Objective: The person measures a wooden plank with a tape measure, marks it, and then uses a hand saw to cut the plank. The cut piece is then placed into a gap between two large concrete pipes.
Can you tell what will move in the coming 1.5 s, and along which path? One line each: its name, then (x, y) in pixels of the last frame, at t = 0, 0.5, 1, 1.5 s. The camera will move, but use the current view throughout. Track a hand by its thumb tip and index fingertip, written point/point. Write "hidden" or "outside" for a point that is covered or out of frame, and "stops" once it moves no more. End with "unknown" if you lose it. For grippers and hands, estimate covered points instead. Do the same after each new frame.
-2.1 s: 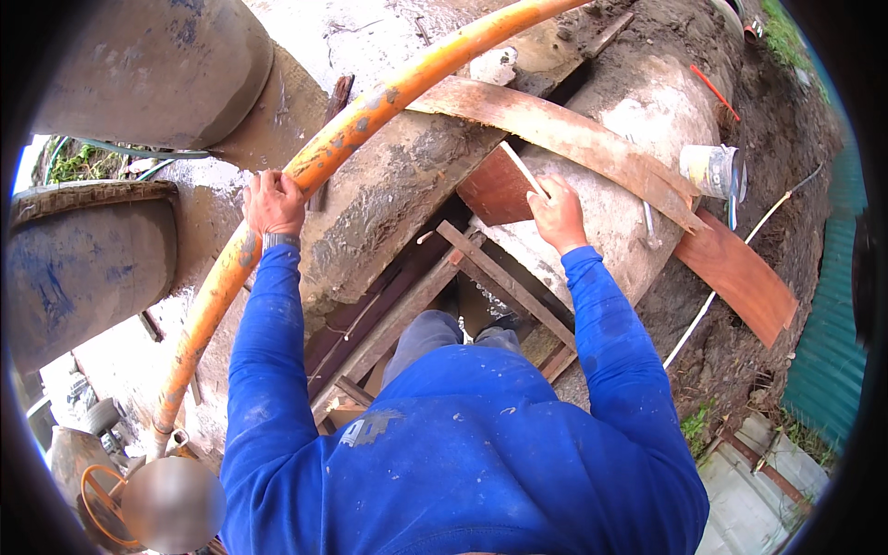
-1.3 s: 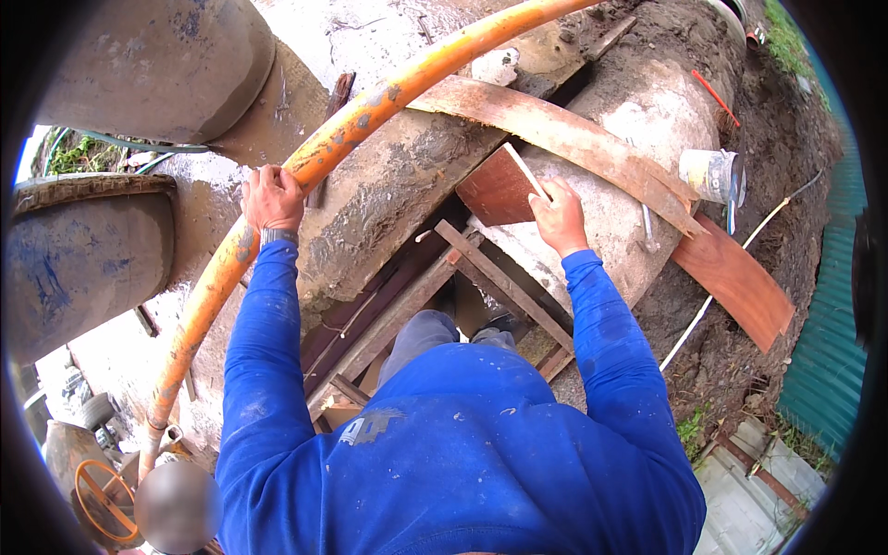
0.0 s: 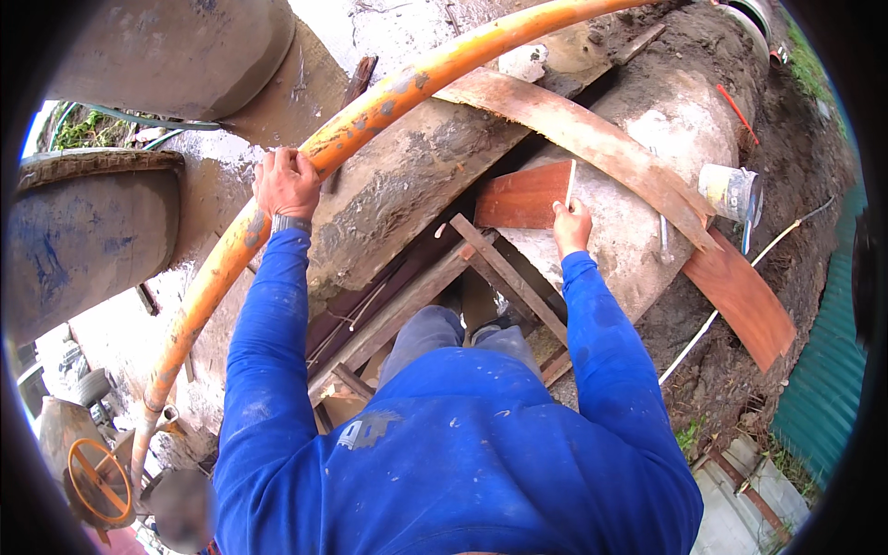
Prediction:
short reddish-brown wooden board: (526, 197) (515, 203) (504, 191) (491, 193)
left hand: (300, 156)/(296, 158) (298, 158)/(292, 159) (283, 159)/(278, 158) (280, 159)/(273, 157)
right hand: (556, 205)/(560, 204) (532, 211)/(538, 211) (515, 200)/(519, 198) (496, 206)/(501, 203)

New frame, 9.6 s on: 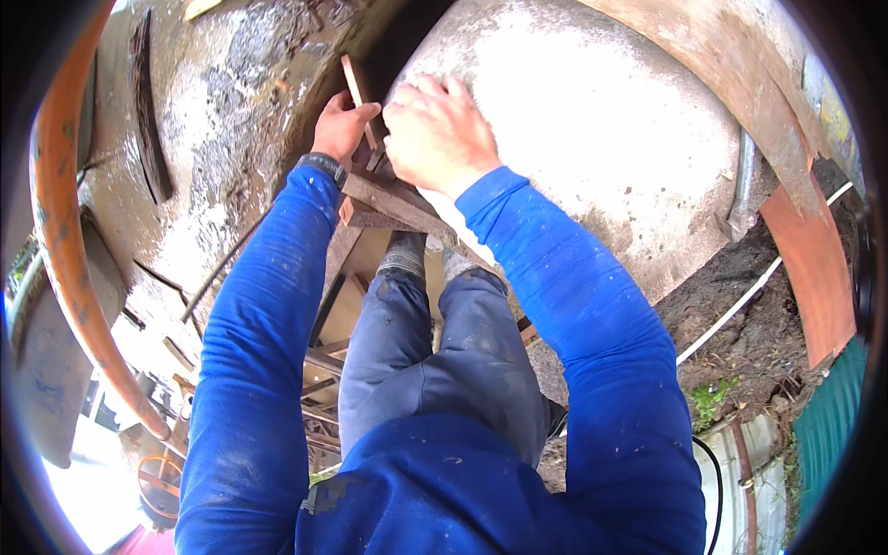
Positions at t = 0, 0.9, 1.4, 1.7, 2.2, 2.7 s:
short reddish-brown wooden board: (357, 97) (374, 83) stops
left hand: (377, 104)/(362, 94) (341, 74)/(309, 14) (340, 75)/(313, 16) (353, 55)/(340, 13) (656, 143)/(666, 134) (649, 146)/(657, 135)
right hand: (399, 132)/(404, 122) (382, 141)/(385, 133) (381, 144)/(383, 138) (375, 130)/(378, 109) unknown

